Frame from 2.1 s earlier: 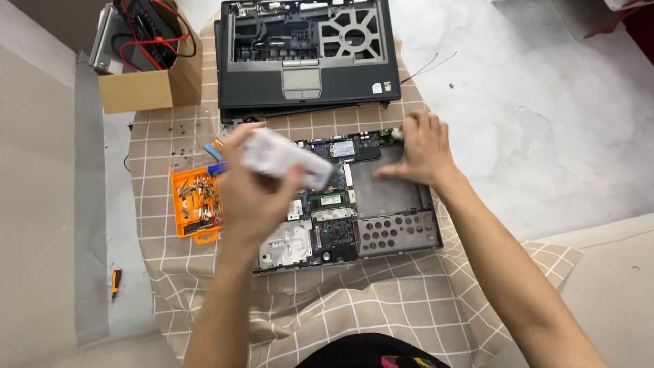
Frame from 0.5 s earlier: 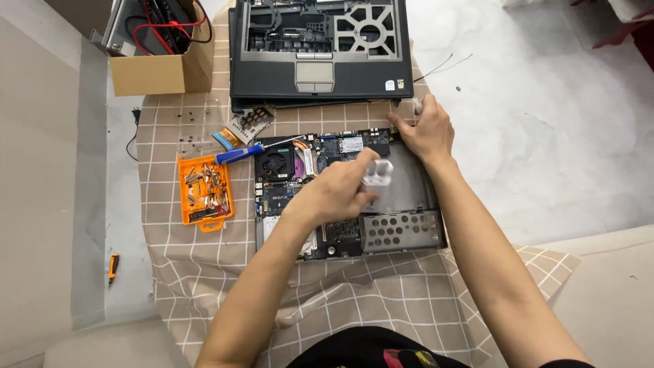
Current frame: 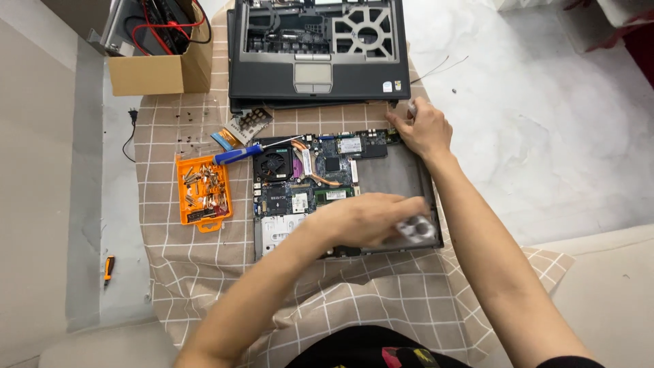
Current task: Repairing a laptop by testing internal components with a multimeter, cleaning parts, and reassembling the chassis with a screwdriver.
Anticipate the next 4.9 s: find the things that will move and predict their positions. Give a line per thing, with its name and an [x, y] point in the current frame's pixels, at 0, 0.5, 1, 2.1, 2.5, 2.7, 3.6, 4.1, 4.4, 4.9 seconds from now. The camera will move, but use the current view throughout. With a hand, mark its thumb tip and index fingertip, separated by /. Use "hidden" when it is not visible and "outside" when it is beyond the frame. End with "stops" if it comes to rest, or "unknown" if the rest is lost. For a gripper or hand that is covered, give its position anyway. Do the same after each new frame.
white cleaning brush: [413, 229] [394, 117] [420, 116] [201, 150] [181, 184] [165, 182] [143, 200] [150, 209] [151, 208] [140, 165]
blue-handled screwdriver: [247, 151] [247, 151] [247, 151] [247, 151] [256, 147] [251, 144] [170, 163] stops
small translucent spray bottle: [411, 108] [419, 107] [445, 107] [363, 129] [355, 126] [357, 125] [411, 244] [396, 255] [385, 224] [369, 181]
left hand: [402, 238]/[427, 217] [398, 136]/[396, 102] [405, 142]/[413, 112] [216, 164]/[220, 135] [238, 146]/[239, 149] [232, 149]/[232, 146] [171, 161]/[159, 154] [179, 170]/[160, 160] [172, 171]/[159, 167] [150, 151]/[119, 123]
right hand: [385, 116]/[412, 119] [408, 110]/[421, 108] [440, 100]/[444, 108] [375, 175]/[364, 133] [373, 166]/[362, 132] [372, 165]/[369, 134] [401, 206]/[416, 213] [396, 225]/[381, 215] [390, 233]/[372, 218] [375, 282]/[370, 240]

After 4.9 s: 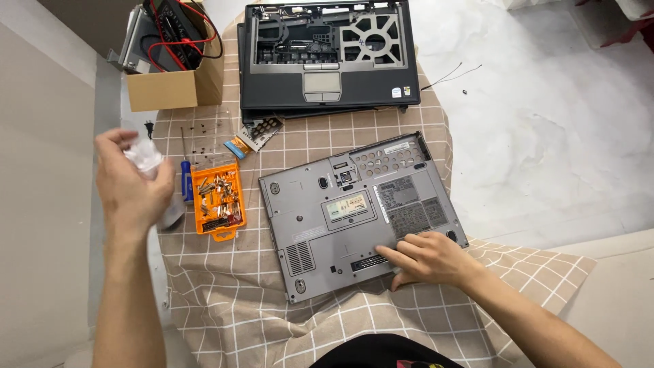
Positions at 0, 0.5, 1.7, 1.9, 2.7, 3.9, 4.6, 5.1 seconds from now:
white cleaning brush: [155, 179] [333, 154] [330, 170] [327, 177] [335, 200] [344, 219] [349, 219] [358, 209]
small translucent spray bottle: [379, 187] [365, 151] [389, 127] [393, 144] [355, 177] hidden hidden [322, 174]
left hand: [165, 165]/[135, 139] [351, 152]/[333, 126] [351, 178]/[334, 146] [346, 186]/[340, 153] [351, 222]/[341, 173] [315, 235]/[301, 193] [261, 227]/[262, 215] [276, 169]/[267, 155]
right hand: [387, 289]/[381, 246] [355, 154]/[367, 150] [383, 127]/[386, 107] [388, 150]/[403, 110] [352, 182]/[376, 144] [331, 252]/[322, 205] [349, 236]/[334, 216] [325, 181]/[321, 178]

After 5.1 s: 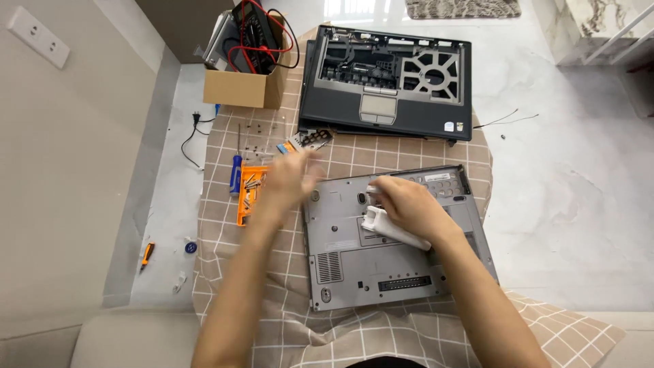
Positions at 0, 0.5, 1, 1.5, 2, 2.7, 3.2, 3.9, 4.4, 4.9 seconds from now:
small translucent spray bottle: [372, 190] [371, 193] [371, 193] [370, 194] [369, 195] [386, 133] [400, 120] [398, 105] [400, 102] [443, 146]
perforated metal card cage with blue connector: [309, 141] [316, 144] [322, 149] [322, 149] [322, 149] [322, 149] [322, 149] [322, 149] [326, 140] [314, 142]
black laptop palmrest frame with touchpad: [388, 82] [388, 82] [388, 82] [388, 82] [388, 82] [388, 82] [389, 79] [382, 71] stops
left hand: [328, 178]/[322, 163] [307, 169]/[308, 159] [247, 189]/[259, 176] [246, 196]/[251, 192] [264, 213]/[278, 214] [256, 203]/[261, 211] [278, 126]/[293, 103] [291, 131]/[293, 115] [318, 167]/[312, 152] [379, 150]/[377, 138]
right hand: [374, 198]/[370, 194] [373, 198]/[374, 193] [374, 200]/[374, 196] [373, 201]/[373, 196] [372, 201]/[374, 198] [384, 153]/[385, 131] [400, 136]/[394, 109] [399, 124]/[393, 98] [403, 125]/[396, 92] [433, 147]/[433, 144]

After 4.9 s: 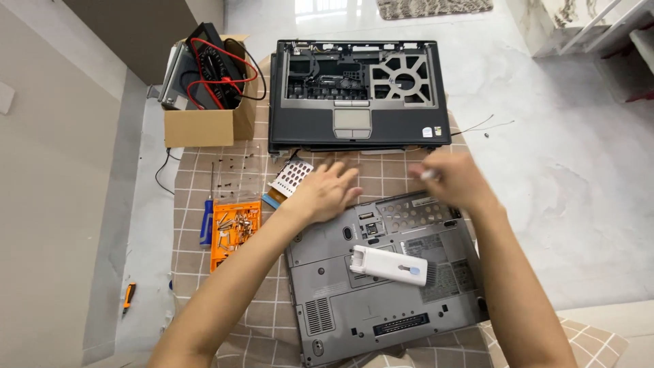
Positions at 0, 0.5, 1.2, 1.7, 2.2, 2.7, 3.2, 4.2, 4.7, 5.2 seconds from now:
small translucent spray bottle: [428, 175] hidden hidden [299, 191] [333, 180] [380, 108] [379, 110] [345, 108] [300, 177] [169, 102]
perforated metal card cage with blue connector: [289, 181] [289, 181] [304, 188] [293, 195] [274, 174] [316, 105] [311, 97] [187, 101] [175, 117] [175, 117]
left hand: [360, 188]/[357, 172] [378, 225]/[377, 198] [337, 227]/[313, 203] [307, 229]/[294, 221] [264, 195]/[263, 184] [307, 121]/[304, 105] [292, 96]/[298, 86] [184, 126]/[164, 100] [313, 187]/[303, 151] [183, 99]/[178, 87]
right hand: [418, 176]/[417, 173] [414, 205]/[411, 189] [338, 198]/[324, 184] [314, 191]/[294, 172] [340, 187]/[326, 177] [394, 114]/[383, 103] [395, 113]/[384, 103] [365, 112]/[357, 99] [318, 178]/[328, 144] [397, 296]/[379, 252]

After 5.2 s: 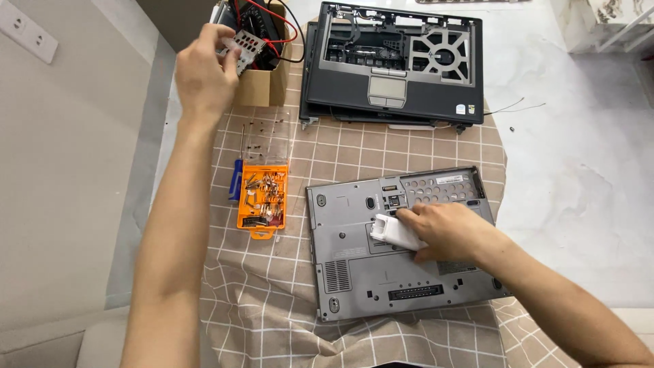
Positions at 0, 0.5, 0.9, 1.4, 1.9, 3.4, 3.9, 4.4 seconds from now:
white cleaning brush: [404, 234] [460, 236] [383, 162] [254, 144] [253, 146] [258, 157] stops
gray laptop base with motherboard: [405, 241] [405, 241] [405, 241] [402, 240] [405, 244] hidden [441, 226] [418, 228]
small translucent spray bottle: [229, 44] hidden hidden hidden hidden [236, 31] stops
left hand: [234, 50]/[231, 36] [239, 45]/[238, 33] [332, 138]/[343, 86] [259, 149]/[240, 135] [240, 153]/[234, 139] [318, 220]/[348, 205] [331, 218]/[338, 215] [346, 200]/[340, 187]
right hand: [419, 261]/[404, 218] [452, 241]/[423, 206] [387, 198]/[371, 156] [348, 327]/[311, 266] [390, 307]/[337, 286] unknown

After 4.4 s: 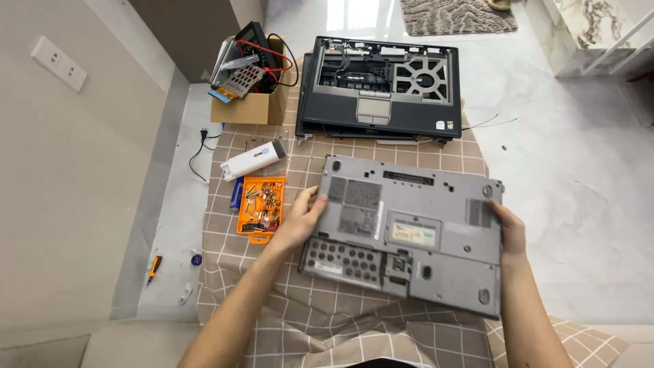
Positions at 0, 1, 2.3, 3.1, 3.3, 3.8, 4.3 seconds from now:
gray laptop base with motherboard: [407, 233] [375, 210] stops
blue-handled screwdriver: [238, 189] [237, 189] [279, 205] hidden hidden hidden [375, 233]
left hand: [334, 200]/[331, 191] [242, 201]/[232, 195] [283, 211]/[274, 199] [353, 264]/[350, 248] [348, 266]/[350, 259] [353, 262]/[357, 259] [365, 242]/[375, 236]
right hand: [497, 202]/[484, 199] [440, 175]/[457, 158] [395, 281]/[362, 255] [387, 275]/[361, 247] [387, 272]/[370, 247] [388, 243]/[374, 229] [413, 191]/[400, 186]

